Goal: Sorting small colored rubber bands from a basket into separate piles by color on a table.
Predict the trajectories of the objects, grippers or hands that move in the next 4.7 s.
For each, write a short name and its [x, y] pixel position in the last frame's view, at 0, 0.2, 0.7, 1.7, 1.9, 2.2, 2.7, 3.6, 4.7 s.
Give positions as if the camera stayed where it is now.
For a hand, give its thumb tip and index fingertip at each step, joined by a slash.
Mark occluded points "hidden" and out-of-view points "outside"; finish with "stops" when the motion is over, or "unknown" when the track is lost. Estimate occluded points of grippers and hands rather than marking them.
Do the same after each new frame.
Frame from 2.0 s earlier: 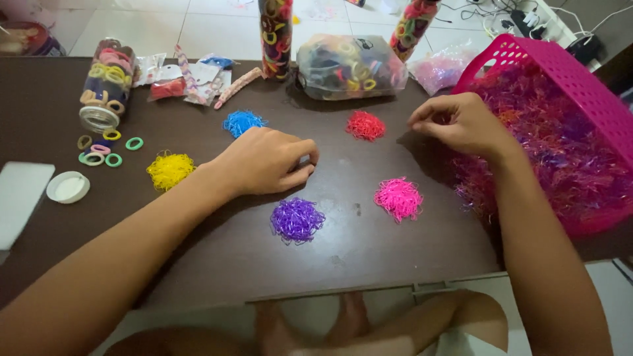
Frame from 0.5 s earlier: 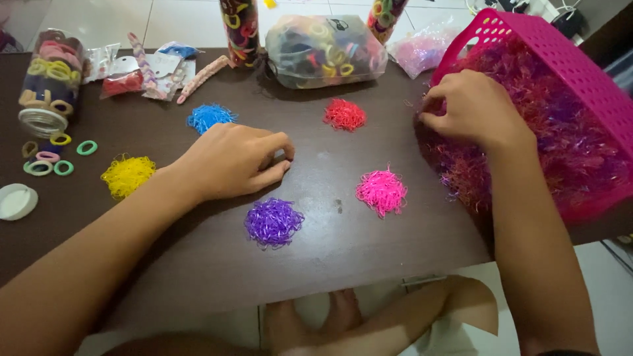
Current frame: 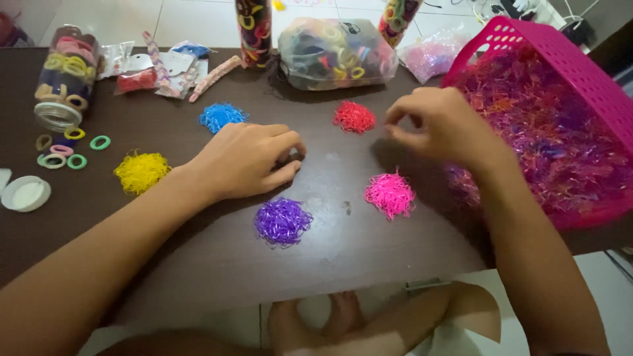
small purple rubber band: [385, 126] [343, 159] [318, 180] [302, 201] [301, 202] [300, 203] hidden hidden hidden
small yellow rubber band: hidden hidden hidden hidden hidden hidden [385, 98] [323, 157] [319, 152]
left hand: [296, 163]/[289, 154] [309, 170]/[308, 154] [310, 177]/[313, 178] [292, 204]/[297, 205] [292, 203]/[297, 204] [290, 204]/[295, 205] [301, 187]/[310, 174] [315, 156]/[317, 156] [312, 153]/[315, 156]
right hand: [392, 133]/[394, 124] [348, 159]/[351, 152] [348, 151]/[341, 144] [442, 96]/[444, 87] [441, 97]/[444, 90] [442, 93]/[449, 87] [398, 98]/[398, 94] [330, 161]/[327, 158] [326, 151]/[331, 148]

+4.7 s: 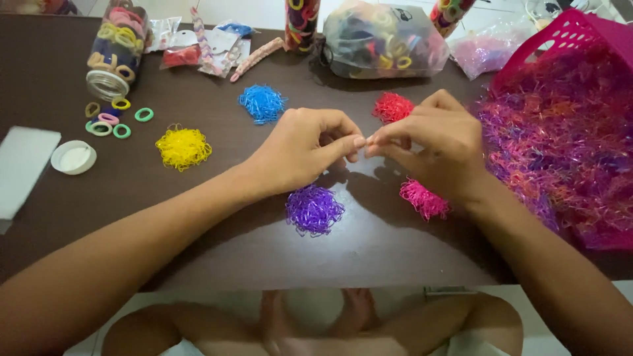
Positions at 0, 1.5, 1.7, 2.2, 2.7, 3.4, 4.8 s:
small yellow rubber band: [364, 144] [208, 125] stops
small blue rubber band: hidden hidden hidden [399, 89] [357, 114] hidden hidden
left hand: [357, 145]/[359, 149] [333, 138]/[328, 128] [337, 143]/[332, 133] [351, 137]/[352, 115] [349, 118]/[354, 113] [263, 74]/[256, 72] [291, 90]/[287, 76]
right hand: [369, 145]/[377, 142] [498, 84]/[500, 76] [494, 85]/[494, 79] [418, 93]/[410, 83] [372, 124]/[363, 106] [491, 93]/[490, 82] [463, 105]/[459, 97]

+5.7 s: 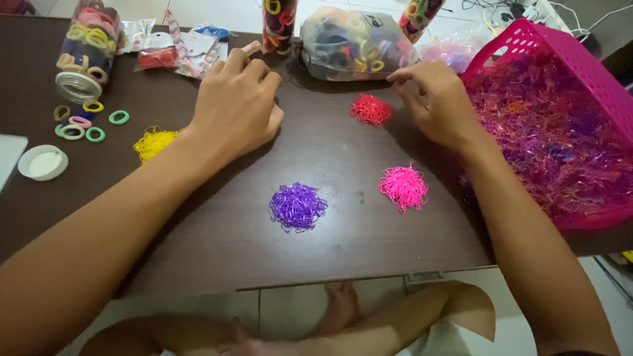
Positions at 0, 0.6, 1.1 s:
left hand: [271, 99]/[266, 83] [300, 135]/[305, 128] [305, 142]/[310, 136]
right hand: [397, 90]/[393, 80] [462, 98]/[458, 89] [436, 105]/[444, 98]

